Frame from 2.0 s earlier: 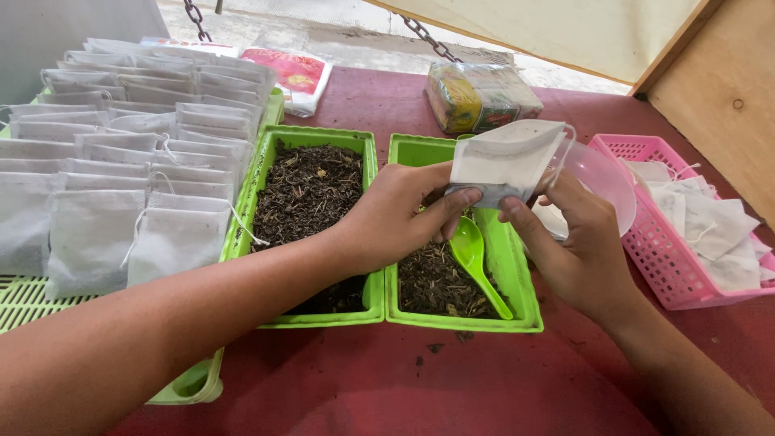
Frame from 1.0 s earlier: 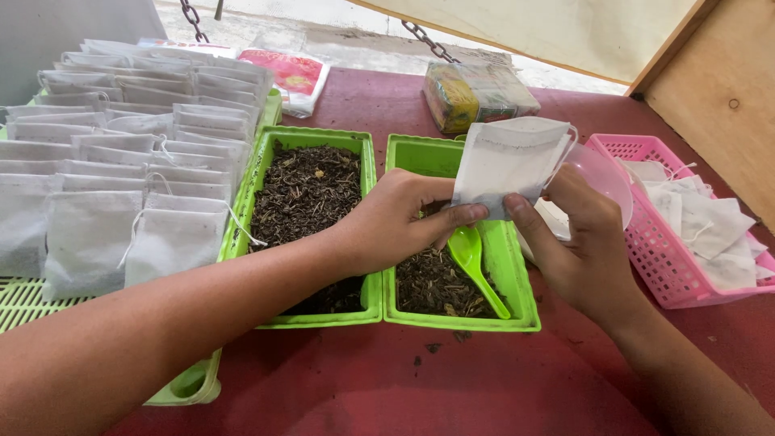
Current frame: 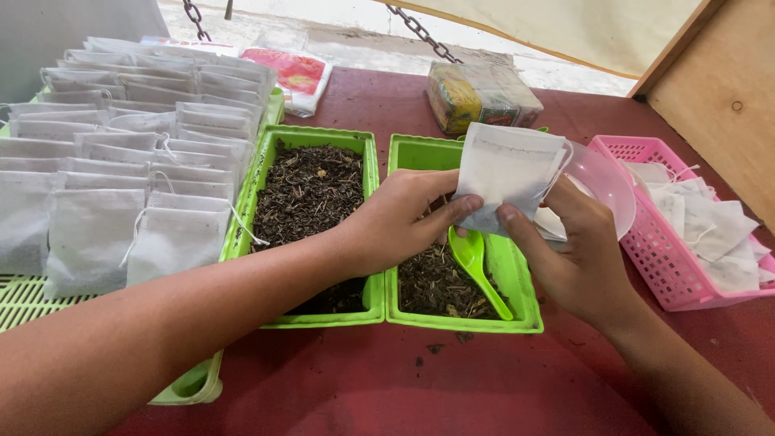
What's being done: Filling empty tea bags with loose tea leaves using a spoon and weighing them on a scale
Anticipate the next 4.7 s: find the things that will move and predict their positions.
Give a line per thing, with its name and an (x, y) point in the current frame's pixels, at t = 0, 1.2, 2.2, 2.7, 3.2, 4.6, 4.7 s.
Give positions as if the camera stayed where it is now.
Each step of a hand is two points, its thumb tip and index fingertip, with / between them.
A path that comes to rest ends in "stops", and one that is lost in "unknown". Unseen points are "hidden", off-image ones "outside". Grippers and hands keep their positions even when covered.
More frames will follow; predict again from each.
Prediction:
white drawstring tea bag with leaves: (509, 177) (521, 162) (511, 174) (506, 187) (504, 184) (508, 180) (511, 185)
left hand: (479, 204)/(459, 214) (478, 205)/(461, 195) (482, 213)/(486, 187) (484, 219)/(486, 194) (483, 214)/(489, 190) (484, 229)/(470, 204) (487, 229)/(482, 210)
right hand: (504, 210)/(499, 190) (525, 196)/(524, 195) (506, 211)/(504, 197) (501, 211)/(499, 195) (497, 217)/(497, 190) (495, 216)/(498, 198) (497, 215)/(503, 211)

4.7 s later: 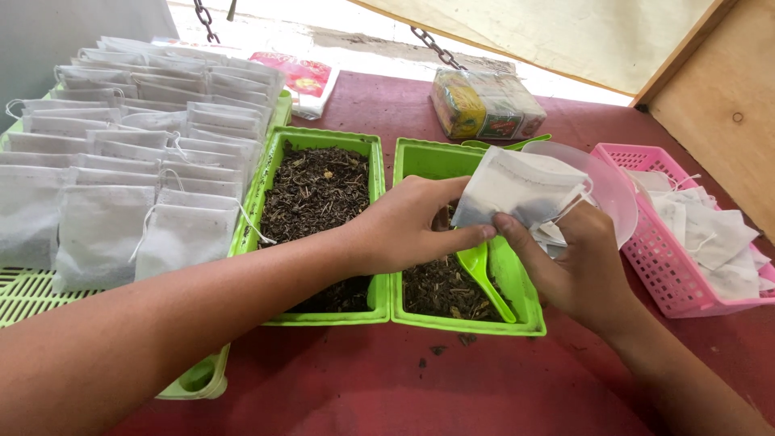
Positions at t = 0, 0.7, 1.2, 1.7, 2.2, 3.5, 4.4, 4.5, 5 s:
white drawstring tea bag with leaves: (517, 190) (520, 195) (530, 192) (531, 159) (515, 172) (577, 181) (569, 192) stops
left hand: (493, 233)/(488, 215) (487, 217)/(482, 222) (493, 227)/(467, 239) (484, 198)/(479, 218) (485, 211)/(487, 210) (557, 192)/(547, 191) (580, 166)/(578, 152) (576, 148)/(568, 137) (561, 129)/(538, 140)
right hand: (502, 220)/(509, 216) (500, 216)/(499, 218) (507, 222)/(504, 215) (526, 205)/(517, 197) (511, 213)/(510, 223) (591, 169)/(598, 187) (619, 176)/(631, 147) (628, 175)/(651, 136) (623, 172)/(637, 181)

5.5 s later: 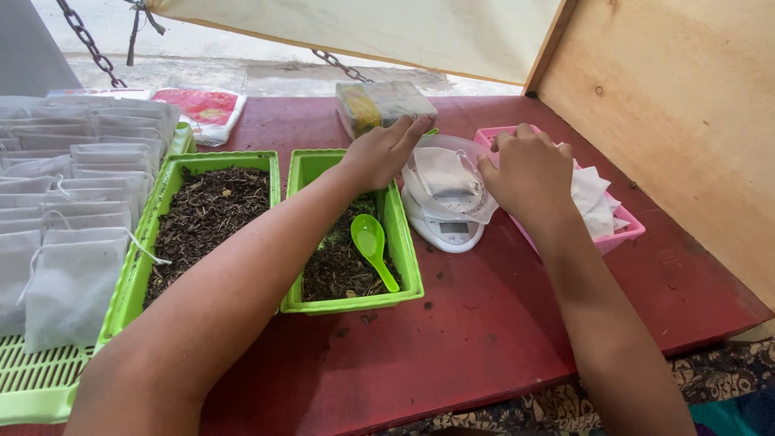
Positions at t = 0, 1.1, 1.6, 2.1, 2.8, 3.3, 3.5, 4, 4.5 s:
left hand: (424, 121)/(414, 139) (430, 134)/(420, 141) stops

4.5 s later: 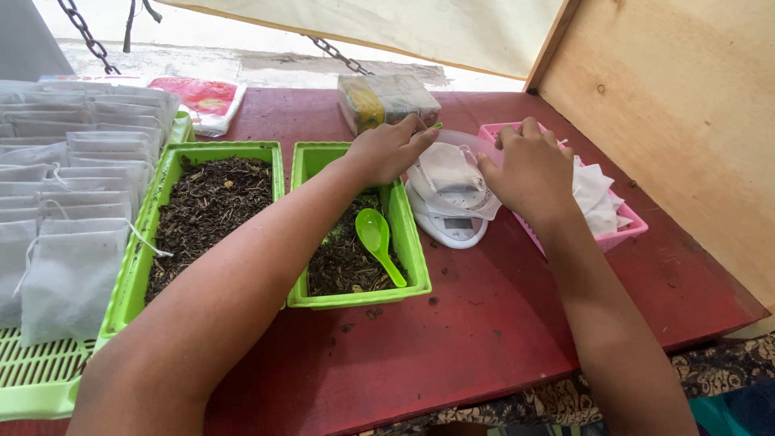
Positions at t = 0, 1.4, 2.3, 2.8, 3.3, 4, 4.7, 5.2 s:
white drawstring tea bag with leaves: (448, 170) (448, 170) (448, 170) (448, 170) (444, 169) (446, 122) (229, 190) outside
left hand: (437, 129)/(426, 135) (437, 131)/(425, 135) (438, 130)/(426, 134) (438, 130)/(426, 135) (443, 125)/(436, 161) (449, 123)/(427, 117) (201, 227)/(213, 197) outside
right hand: (482, 156)/(501, 148) (483, 156)/(500, 148) (480, 158)/(501, 151) (481, 158)/(501, 150) (452, 164)/(464, 166) (463, 128)/(462, 104) (253, 199)/(257, 183) outside

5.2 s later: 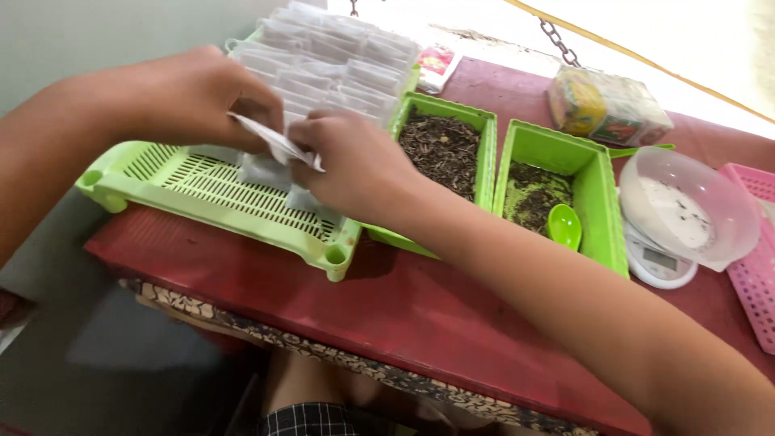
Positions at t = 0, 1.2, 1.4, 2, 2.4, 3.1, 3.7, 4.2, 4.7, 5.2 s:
white drawstring tea bag with leaves: (274, 148) (289, 140) stops
nearly empty white drawstring tea bag: hidden hidden hidden outside outside outside outside (612, 171) (600, 185) (592, 174)
left hand: (265, 148)/(270, 153) (339, 83)/(350, 40) (518, 101)/(537, 76) outside outside (737, 185)/(742, 177) (648, 175)/(662, 147) (559, 158)/(569, 114) (585, 171)/(584, 170) (543, 158)/(550, 152)
right hand: (297, 166)/(297, 168) (717, 103)/(718, 102) outside outside outside outside outside (628, 163)/(648, 149) (613, 180)/(631, 154) (593, 185)/(597, 182)

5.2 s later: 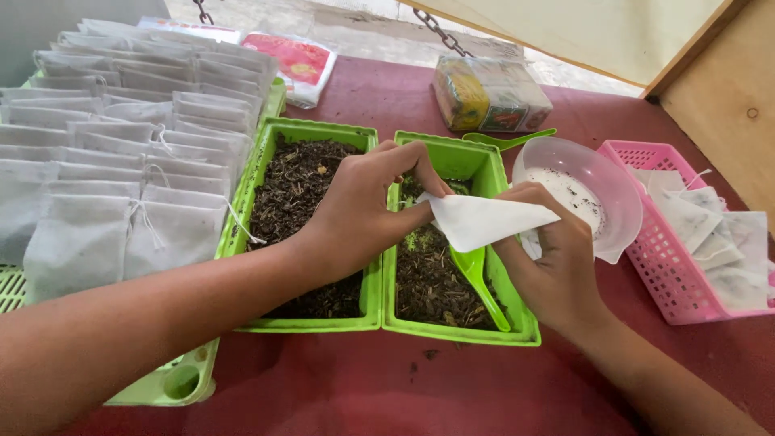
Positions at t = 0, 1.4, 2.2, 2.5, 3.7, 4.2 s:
nearly empty white drawstring tea bag: (482, 220) (480, 213) (480, 248) (463, 230) (439, 166) (428, 161)
left hand: (427, 202)/(432, 197) (445, 211)/(462, 198) (427, 228)/(439, 222) (432, 204)/(465, 201) (448, 189)/(447, 173) (450, 184)/(451, 175)
right hand: (489, 219)/(493, 214) (501, 215)/(514, 209) (508, 224)/(493, 206) (502, 216)/(512, 207) (496, 230)/(466, 216) (485, 229)/(465, 197)

